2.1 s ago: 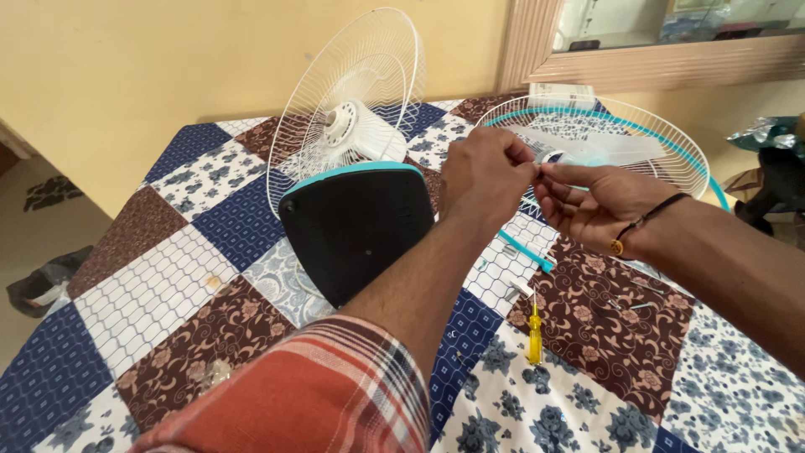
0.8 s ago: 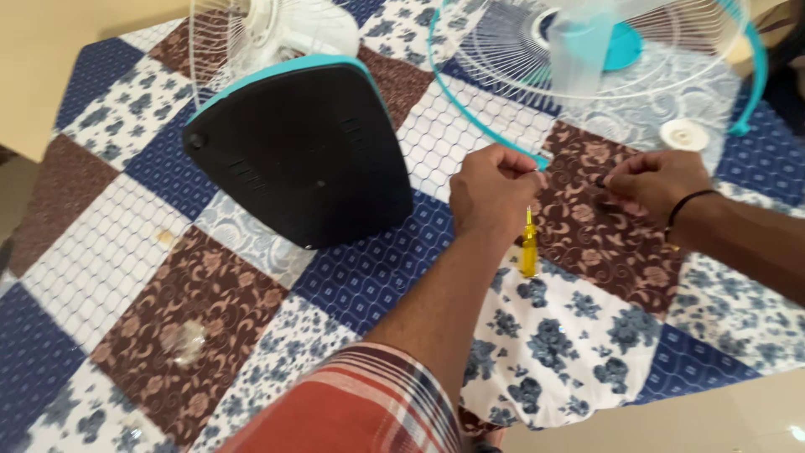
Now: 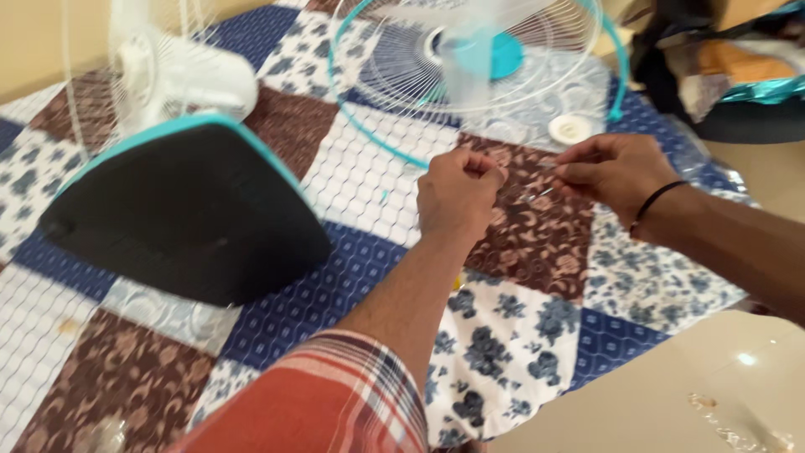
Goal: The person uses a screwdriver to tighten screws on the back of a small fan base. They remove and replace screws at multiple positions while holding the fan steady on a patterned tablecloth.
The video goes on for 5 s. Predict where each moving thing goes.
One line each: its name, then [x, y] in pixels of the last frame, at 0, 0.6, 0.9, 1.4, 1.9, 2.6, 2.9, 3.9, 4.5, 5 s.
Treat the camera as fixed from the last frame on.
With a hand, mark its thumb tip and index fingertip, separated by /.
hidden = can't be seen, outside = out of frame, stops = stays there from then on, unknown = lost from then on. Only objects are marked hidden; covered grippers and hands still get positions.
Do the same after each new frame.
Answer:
table fan with black and teal base: [182, 170] [182, 170] [182, 170] [182, 170] [182, 170] [182, 170] [182, 170] [221, 203] [223, 209] [223, 183]
yellow screwdriver: [458, 282] [458, 282] [458, 282] [458, 282] [458, 282] [458, 282] [458, 282] [458, 282] [448, 259] [452, 237]
left hand: [502, 173]/[495, 177] [540, 148]/[540, 155] [525, 144]/[521, 149] [484, 158]/[477, 150] [434, 157]/[431, 140] [430, 180]/[421, 166] [443, 177]/[428, 160] [255, 89]/[211, 69] [229, 205]/[183, 119] [229, 204]/[182, 122]
right hand: [565, 167]/[562, 164] [557, 141]/[550, 143] [544, 148]/[537, 148] [564, 168]/[565, 164] [556, 157]/[560, 172] [547, 164]/[552, 165] [552, 171]/[550, 165] [470, 179]/[467, 179] [453, 253]/[471, 224] [456, 226]/[468, 216]

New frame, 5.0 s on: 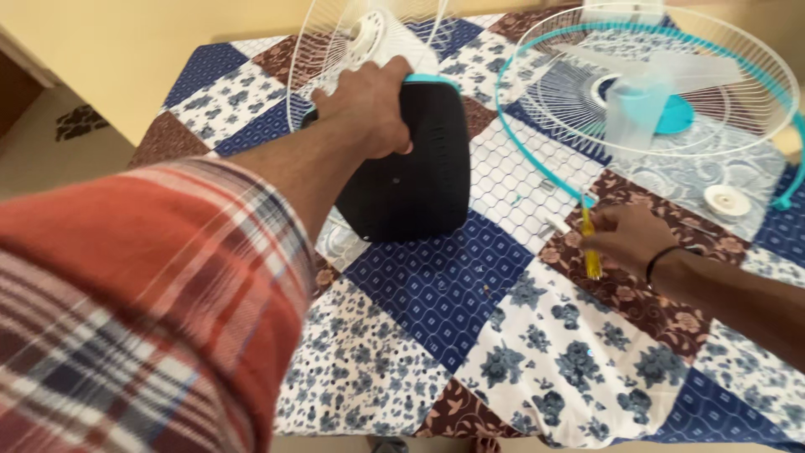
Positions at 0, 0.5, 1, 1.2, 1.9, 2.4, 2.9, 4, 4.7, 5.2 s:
table fan with black and teal base: [415, 132] [411, 127] [389, 131] [380, 132] [357, 126] [355, 116] [357, 121] [358, 128] stops
yellow screwdriver: [589, 244] [584, 106] [485, 93] [463, 103] [445, 131] [423, 161] [417, 155] [368, 162] stops
left hand: [412, 150]/[403, 76] [389, 141]/[404, 64] [360, 153]/[348, 81] [354, 154]/[349, 87] [339, 152]/[351, 97] [339, 146]/[347, 88] [332, 153]/[350, 89] [352, 152]/[351, 86] stops
right hand: [577, 243]/[589, 239] [571, 98]/[556, 92] [473, 111]/[468, 110] [452, 122]/[445, 120] [420, 143]/[415, 149] [400, 173]/[406, 183] [397, 164]/[399, 178] [344, 174]/[348, 194] [345, 170]/[345, 185] [342, 173]/[352, 187]

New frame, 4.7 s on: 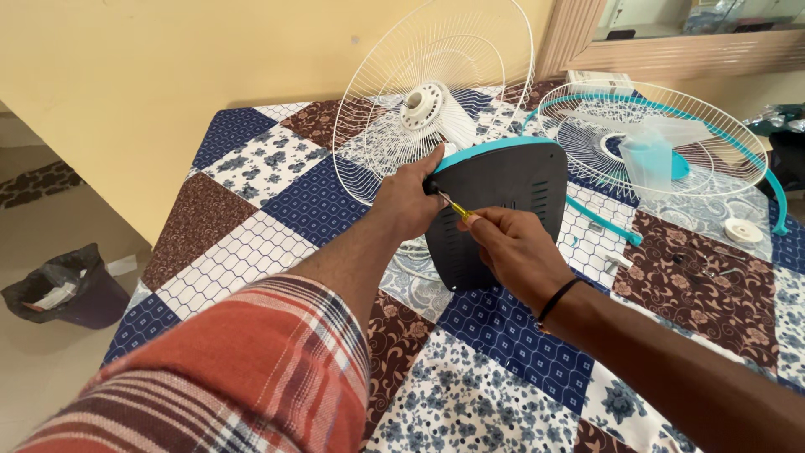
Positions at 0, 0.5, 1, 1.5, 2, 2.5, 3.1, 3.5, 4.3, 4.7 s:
right hand: [471, 219]/[457, 233] [470, 222]/[463, 235] [473, 227]/[471, 225] [477, 220]/[460, 233] [464, 221]/[477, 230] [468, 226]/[477, 220] [468, 230]/[474, 208] [469, 229]/[473, 226] [470, 217]/[481, 245] [465, 218]/[474, 238]

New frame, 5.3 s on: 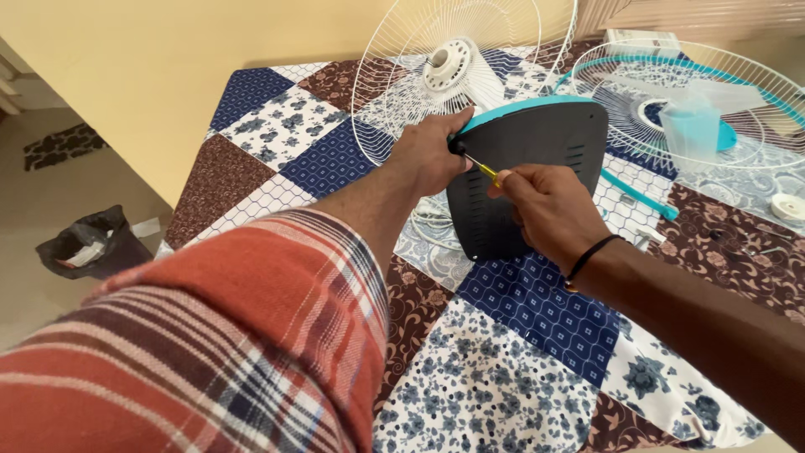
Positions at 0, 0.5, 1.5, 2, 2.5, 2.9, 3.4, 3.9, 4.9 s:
yellow screwdriver: [488, 172] [486, 169] [497, 169] [493, 170] [510, 165] [506, 170] [513, 161] [509, 170] [504, 157]
left hand: [470, 167]/[471, 108] [475, 167]/[475, 110] [476, 168]/[476, 113] [479, 163]/[479, 109] [495, 158]/[493, 108] [492, 159]/[494, 122] [492, 157]/[498, 129] stops
right hand: [504, 174]/[491, 201] [499, 172]/[512, 175] [505, 161]/[500, 192] [512, 165]/[491, 191] [522, 161]/[506, 191] [524, 168]/[506, 192] [526, 162]/[527, 180] [528, 164]/[507, 191] [514, 157]/[517, 181]

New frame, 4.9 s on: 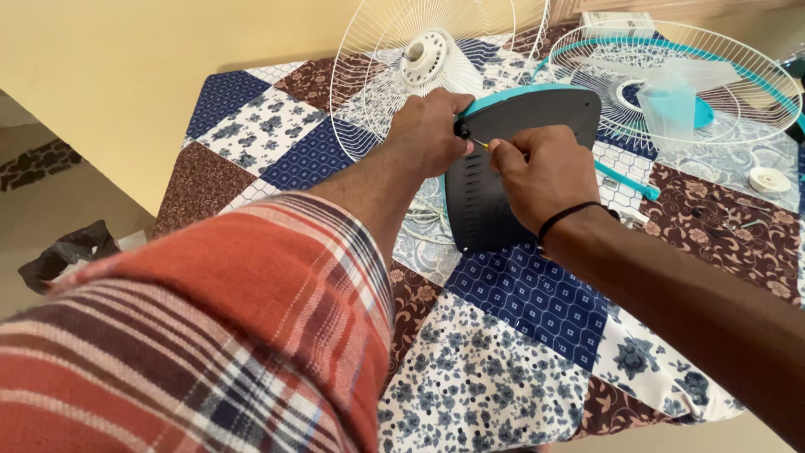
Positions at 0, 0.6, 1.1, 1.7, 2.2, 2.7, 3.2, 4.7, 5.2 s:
yellow screwdriver: [485, 146] [506, 154] [493, 158] [488, 150] [478, 151] [505, 166] [482, 159] [486, 150] [495, 163]
left hand: [473, 149]/[474, 119] [471, 148]/[475, 114] [473, 150]/[468, 102] [473, 152]/[471, 105] [470, 151]/[469, 126] [458, 161]/[459, 101] [466, 152]/[462, 99] stops
right hand: [495, 145]/[500, 170] [497, 161]/[504, 154] [508, 148]/[484, 176] [500, 143]/[485, 168] [482, 164]/[497, 168] [492, 177]/[496, 170] [497, 163]/[476, 174] [502, 167]/[497, 151] [508, 153]/[482, 176]

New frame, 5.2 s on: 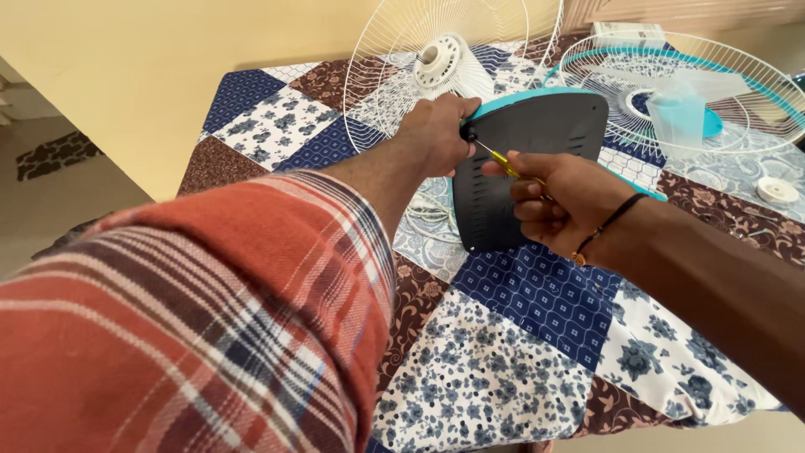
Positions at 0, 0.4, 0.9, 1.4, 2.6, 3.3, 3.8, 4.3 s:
left hand: [473, 151]/[474, 102] [473, 150]/[476, 103] [477, 150]/[481, 115] [479, 150]/[482, 107] [476, 150]/[475, 105] [472, 151]/[478, 119] [476, 151]/[474, 108] [474, 148]/[474, 105]
right hand: [515, 152]/[488, 174] [518, 152]/[484, 169] [499, 157]/[486, 172] [499, 157]/[506, 163] [513, 158]/[492, 177] [518, 155]/[487, 171] [499, 165]/[495, 175] [524, 174]/[507, 140]

